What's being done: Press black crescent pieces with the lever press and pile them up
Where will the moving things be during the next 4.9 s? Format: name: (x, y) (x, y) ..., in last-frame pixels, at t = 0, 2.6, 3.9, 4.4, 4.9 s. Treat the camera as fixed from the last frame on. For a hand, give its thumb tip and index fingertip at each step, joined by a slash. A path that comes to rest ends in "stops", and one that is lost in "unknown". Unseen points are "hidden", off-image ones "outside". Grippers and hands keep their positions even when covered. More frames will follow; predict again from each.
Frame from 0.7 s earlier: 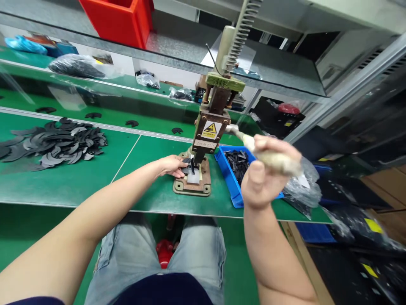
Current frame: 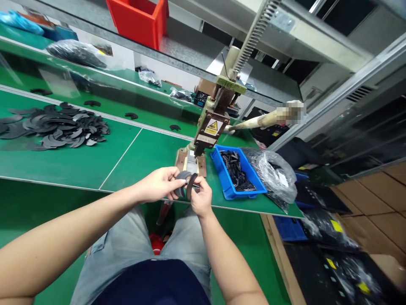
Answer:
left hand: (191, 182)/(179, 183) (161, 168)/(156, 170) (162, 171)/(156, 172) unknown
right hand: (185, 185)/(188, 184) (230, 168)/(232, 162) (237, 180)/(239, 177) (232, 179)/(235, 176) (223, 198)/(225, 188)

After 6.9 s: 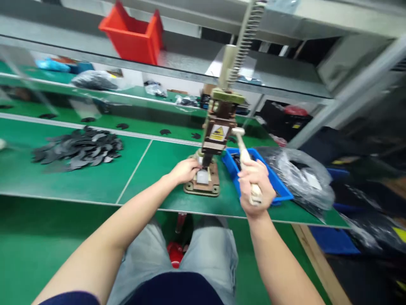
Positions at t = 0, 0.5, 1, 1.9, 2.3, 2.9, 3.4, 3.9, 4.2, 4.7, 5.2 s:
handful of black crescent pieces: hidden hidden hidden (129, 157) (157, 168) (159, 171) (160, 165) stops
black crescent piece: hidden hidden hidden hidden hidden hidden (146, 169) (151, 165) (166, 166) (196, 166) (197, 169)
left hand: (197, 168)/(200, 171) (121, 151)/(111, 145) (139, 172)/(136, 165) (141, 169)/(134, 162) (161, 179)/(157, 167) (159, 177)/(159, 171) (151, 172)/(147, 165) (154, 167)/(148, 169) (170, 161)/(166, 168) (201, 166)/(194, 167) (203, 168)/(200, 167)

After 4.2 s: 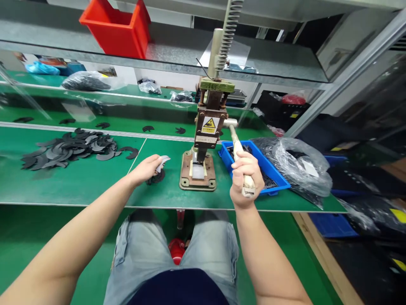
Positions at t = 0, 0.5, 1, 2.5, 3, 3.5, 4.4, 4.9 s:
tape-wrapped press lever: (240, 155) (241, 156) (242, 155) (240, 154) (238, 153) (239, 154) (267, 116) (267, 105)
small black plastic strip: (199, 163) (199, 163) (199, 163) (199, 163) (199, 163) (199, 163) (197, 163) (189, 183)
black crescent piece: (162, 163) (192, 161) (194, 164) hidden hidden hidden hidden hidden
black crescent piece: hidden (140, 178) hidden (166, 176) (182, 163) (190, 160) (191, 162) (180, 183)
left hand: (165, 158)/(162, 165) (198, 161)/(190, 163) (200, 163)/(197, 162) (166, 178)/(168, 177) (187, 162)/(182, 165) (194, 161)/(189, 163) (196, 162)/(191, 163) (186, 180)/(176, 184)
right hand: (237, 170)/(235, 174) (236, 171)/(234, 175) (237, 170)/(236, 176) (235, 170)/(234, 174) (236, 169)/(235, 174) (236, 170)/(235, 174) (262, 121)/(268, 103) (192, 189)/(194, 182)

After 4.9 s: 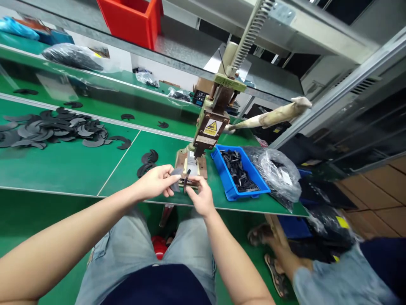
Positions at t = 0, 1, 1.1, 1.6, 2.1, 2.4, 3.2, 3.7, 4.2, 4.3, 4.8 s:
black crescent piece: (179, 179) (180, 195) (179, 198) (193, 201) (218, 159) (228, 142) stops
small black plastic strip: hidden hidden hidden hidden hidden hidden (237, 178) (229, 183) (190, 209) stops
left hand: (184, 176)/(174, 179) (181, 193)/(168, 199) (183, 192)/(172, 195) (179, 187)/(173, 194) (173, 189)/(166, 194) (172, 188)/(166, 194) (173, 191)/(166, 195) (179, 194)/(176, 193) (186, 214)/(190, 209) (185, 215)/(190, 211) (190, 215)/(185, 212)
right hand: (188, 185)/(190, 179) (182, 202)/(178, 199) (185, 204)/(181, 201) (201, 196)/(198, 195) unknown

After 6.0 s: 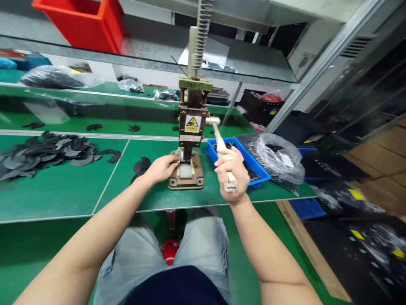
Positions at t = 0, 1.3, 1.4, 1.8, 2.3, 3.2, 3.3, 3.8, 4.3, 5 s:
black crescent piece: hidden (155, 164) (165, 164) (180, 161) (181, 163) hidden hidden hidden hidden hidden
black crescent piece: hidden hidden hidden hidden hidden (131, 177) (133, 176) (133, 176) (150, 170) (178, 159)
left hand: (176, 163)/(180, 160) (160, 159)/(155, 164) (170, 158)/(165, 163) (186, 158)/(178, 161) (187, 160)/(183, 160) (136, 179)/(133, 176) (137, 180)/(134, 176) (138, 182)/(133, 175) (156, 166)/(151, 172) (183, 161)/(176, 162)

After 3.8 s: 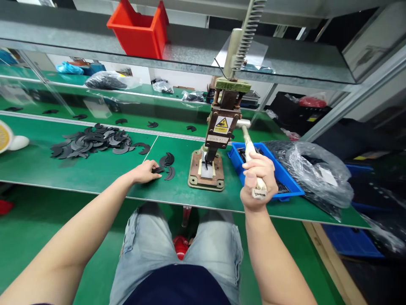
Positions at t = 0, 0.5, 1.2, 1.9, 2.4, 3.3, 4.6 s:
tape-wrapped press lever: (252, 154) (251, 155) (251, 155) (286, 97) (287, 106) stops
small black plastic strip: (207, 164) (207, 164) (207, 164) (205, 162) (206, 191) hidden hidden
black crescent piece: (158, 170) (174, 167) (200, 160) (200, 163) (198, 189) (198, 199) hidden
left hand: (162, 176)/(158, 169) (180, 163)/(175, 168) (205, 162)/(198, 162) (205, 161)/(200, 163) (204, 186)/(197, 189) (200, 197)/(186, 206) (197, 196)/(191, 201)
right hand: (250, 171)/(245, 176) (251, 172)/(246, 176) (252, 171)/(246, 176) (303, 111)/(309, 83) (202, 191)/(203, 188) (201, 203)/(199, 199) unknown

